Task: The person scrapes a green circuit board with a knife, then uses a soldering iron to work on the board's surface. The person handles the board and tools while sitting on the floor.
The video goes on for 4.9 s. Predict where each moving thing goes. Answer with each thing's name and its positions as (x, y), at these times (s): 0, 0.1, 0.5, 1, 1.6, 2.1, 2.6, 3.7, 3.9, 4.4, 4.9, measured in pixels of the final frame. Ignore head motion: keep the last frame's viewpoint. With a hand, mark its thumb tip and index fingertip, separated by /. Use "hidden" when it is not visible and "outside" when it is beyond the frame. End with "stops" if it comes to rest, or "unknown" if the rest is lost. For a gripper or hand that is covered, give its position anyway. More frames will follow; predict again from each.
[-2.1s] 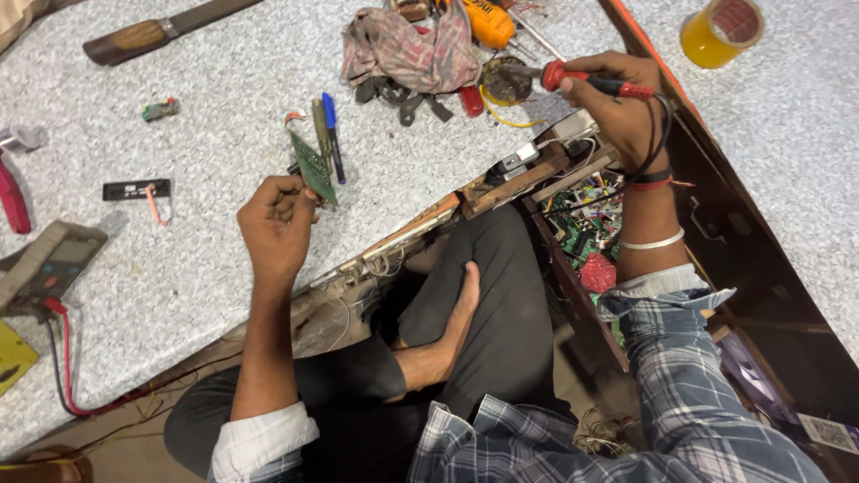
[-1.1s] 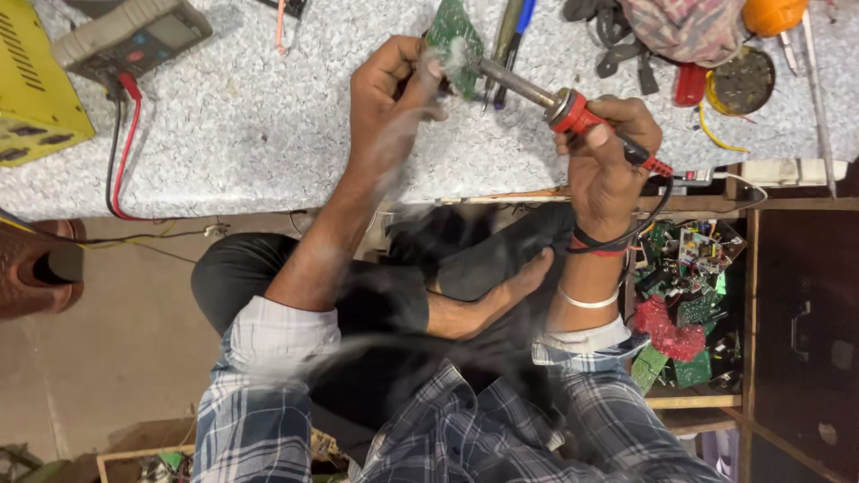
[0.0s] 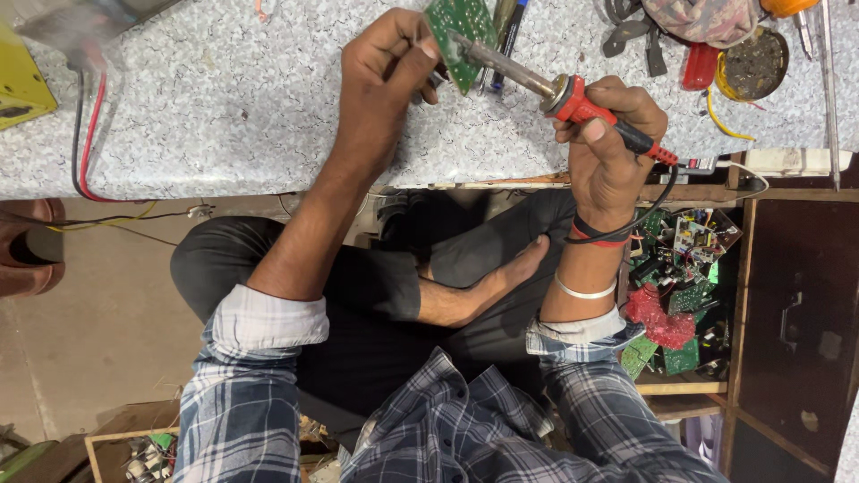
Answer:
red-handled soldering iron: (569, 101) (569, 100) (570, 102) (563, 105) (565, 102) (569, 99) (562, 100) (578, 92) (587, 91) (591, 90) (582, 97)
left hand: (434, 43)/(442, 51) (439, 43)/(443, 49) (442, 51)/(445, 48) (437, 46)/(439, 52) (440, 42)/(442, 48) (441, 41)/(447, 47) (434, 42)/(443, 45) (449, 44)/(450, 44) (454, 49)/(456, 47) stops
right hand: (595, 126)/(596, 99) (595, 125)/(596, 98) (596, 127)/(597, 102) (584, 132)/(590, 106) (585, 129)/(590, 103) (591, 125)/(595, 99) (590, 124)/(590, 98) (612, 105)/(599, 88) (627, 97)/(606, 87) (645, 94)/(607, 88) (617, 113)/(611, 94)

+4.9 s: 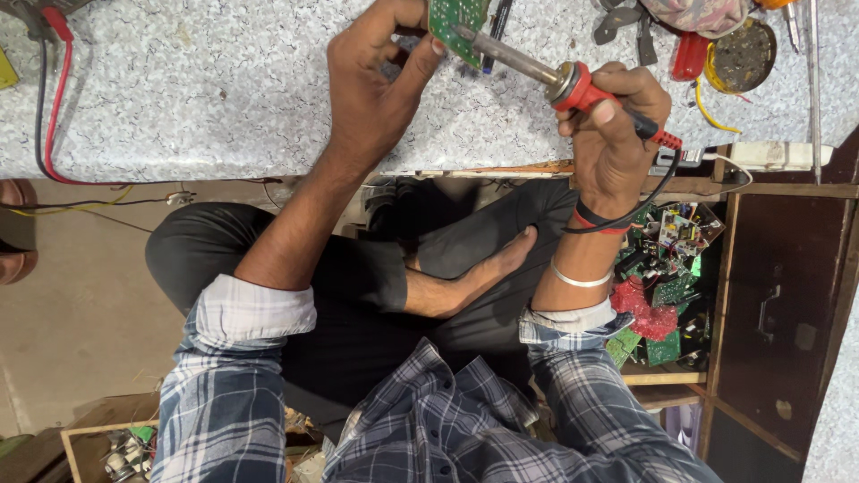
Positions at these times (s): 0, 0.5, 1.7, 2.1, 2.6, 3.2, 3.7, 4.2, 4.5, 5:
green circuit board: (458, 26) (458, 30) (447, 44) (450, 36) (450, 30) (452, 29) (452, 26) (456, 28) (454, 28) outside
red-handled soldering iron: (572, 87) (569, 93) (551, 100) (553, 100) (557, 97) (559, 100) (557, 99) (574, 84) (568, 89) (651, 98)
left hand: (446, 37)/(446, 29) (443, 35)/(443, 34) (429, 46)/(431, 55) (429, 43)/(433, 48) (432, 47)/(434, 45) (433, 46)/(435, 45) (433, 41)/(436, 40) (443, 48)/(438, 47) (445, 47)/(440, 48) (483, 26)/(478, 29)
right hand: (606, 104)/(600, 85) (593, 119)/(599, 94) (571, 132)/(581, 107) (574, 127)/(582, 105) (577, 124)/(583, 100) (583, 121)/(585, 98) (586, 118)/(584, 97) (624, 90)/(595, 82) (606, 99)/(595, 84) (658, 125)/(665, 91)

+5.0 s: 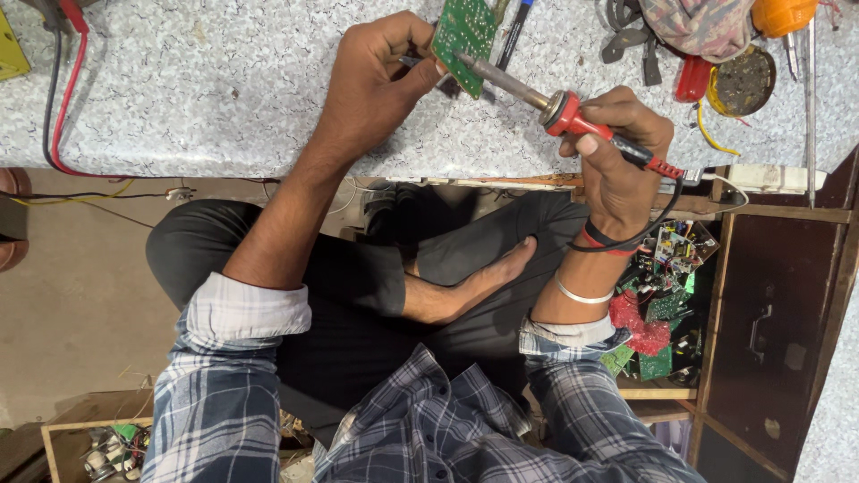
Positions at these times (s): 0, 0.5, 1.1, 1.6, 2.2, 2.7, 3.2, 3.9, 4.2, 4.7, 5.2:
green circuit board: (464, 42) (396, 63) (333, 32) (373, 48) stops
red-handled soldering iron: (562, 114) (586, 147) (669, 230) (689, 237) (690, 231) (680, 161) (685, 159) (726, 276) (689, 212) (543, 82) (488, 95)
long thin metal file: (811, 107) (811, 107) (811, 107) (811, 107) (691, 112) (686, 99) (683, 95) (685, 126) (676, 102) stops
left hand: (437, 64)/(433, 67) (356, 89)/(361, 84) (283, 57)/(274, 35) (570, 159)/(601, 129) (639, 99)/(666, 78) (634, 91)/(663, 73) (644, 91)/(674, 71) (658, 121)/(671, 101) (609, 153)/(640, 133) (340, 34)/(329, 4) (377, 96)/(347, 27)
right hand: (569, 133)/(572, 110) (616, 166)/(611, 149) (681, 245)/(679, 235) (703, 256)/(699, 244) (689, 245)/(698, 240) (675, 170)/(690, 162) (680, 171)/(697, 161) (748, 292)/(738, 272) (715, 230)/(706, 211) (580, 93)/(561, 81) (513, 96)/(508, 89)

